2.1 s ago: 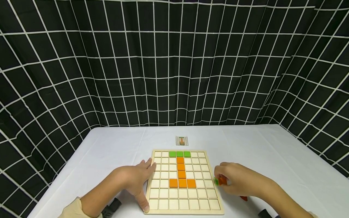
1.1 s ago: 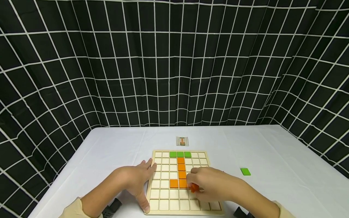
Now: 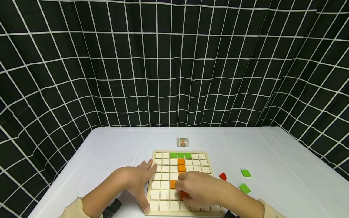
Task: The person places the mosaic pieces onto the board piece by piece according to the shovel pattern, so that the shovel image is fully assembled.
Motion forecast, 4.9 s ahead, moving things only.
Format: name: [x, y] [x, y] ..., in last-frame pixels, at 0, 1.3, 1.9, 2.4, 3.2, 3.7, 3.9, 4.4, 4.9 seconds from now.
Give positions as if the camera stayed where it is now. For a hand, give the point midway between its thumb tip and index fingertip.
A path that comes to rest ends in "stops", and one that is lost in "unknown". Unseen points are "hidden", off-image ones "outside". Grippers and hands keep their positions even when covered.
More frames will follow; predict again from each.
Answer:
right hand: [186, 198] [207, 204] [223, 187] [224, 188] [223, 187] [224, 186] [222, 187] [220, 185] [222, 183]

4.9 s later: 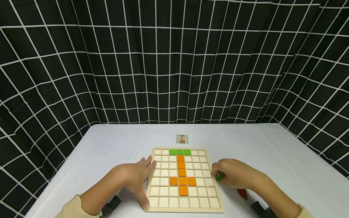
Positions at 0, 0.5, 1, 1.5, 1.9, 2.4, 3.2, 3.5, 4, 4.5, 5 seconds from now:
green square tile: [220, 177] [220, 178] [216, 181] [207, 181] [198, 183] [187, 185] [174, 184] [173, 185] [172, 187] [171, 193] [172, 191]
right hand: [222, 180] [221, 180] [217, 183] [210, 185] [201, 187] [190, 189] [179, 187] [176, 188] [176, 189] [176, 194] [180, 205]

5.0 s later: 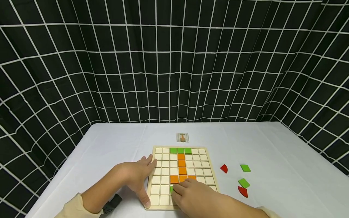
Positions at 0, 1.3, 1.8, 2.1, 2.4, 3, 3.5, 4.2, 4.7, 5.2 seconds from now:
green square tile: [244, 183] [244, 183] [244, 183] [243, 181] [241, 179] [239, 178] [235, 180] [230, 182] [219, 181] [207, 182]
right hand: [180, 203] outside [248, 189] [247, 185] [245, 185] [241, 183] [238, 181] [234, 187] [222, 186] [210, 186]

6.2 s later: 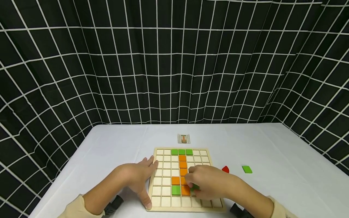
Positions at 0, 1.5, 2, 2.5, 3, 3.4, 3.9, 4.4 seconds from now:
green square tile: [247, 170] [247, 170] [245, 168] [244, 166] [243, 167] [240, 167] [223, 172] [204, 183]
right hand: [198, 191] [201, 197] [220, 184] [247, 170] [246, 169] [243, 170] [225, 174] [206, 187]

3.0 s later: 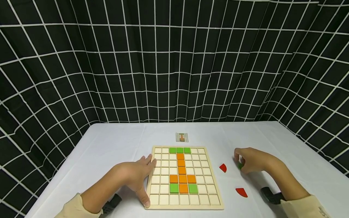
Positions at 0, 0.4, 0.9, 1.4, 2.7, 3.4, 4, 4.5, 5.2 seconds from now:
green square tile: [240, 165] [237, 165] [221, 170] [202, 181] [182, 201] [185, 199] stops
right hand: [244, 167] [241, 168] [223, 172] [204, 184] [187, 203] [200, 217] [228, 171] [228, 174] [228, 177]

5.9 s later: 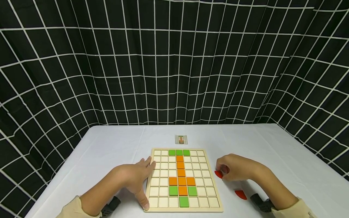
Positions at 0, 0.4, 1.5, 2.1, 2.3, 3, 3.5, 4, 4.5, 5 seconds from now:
red quarter-circle tile: [219, 174] [219, 174] [190, 198] [177, 201] [174, 201] [171, 196] [177, 204] [176, 207] [174, 206] [173, 205]
right hand: [224, 178] [224, 177] [197, 200] [184, 205] [180, 205] [178, 200] [179, 207] stops

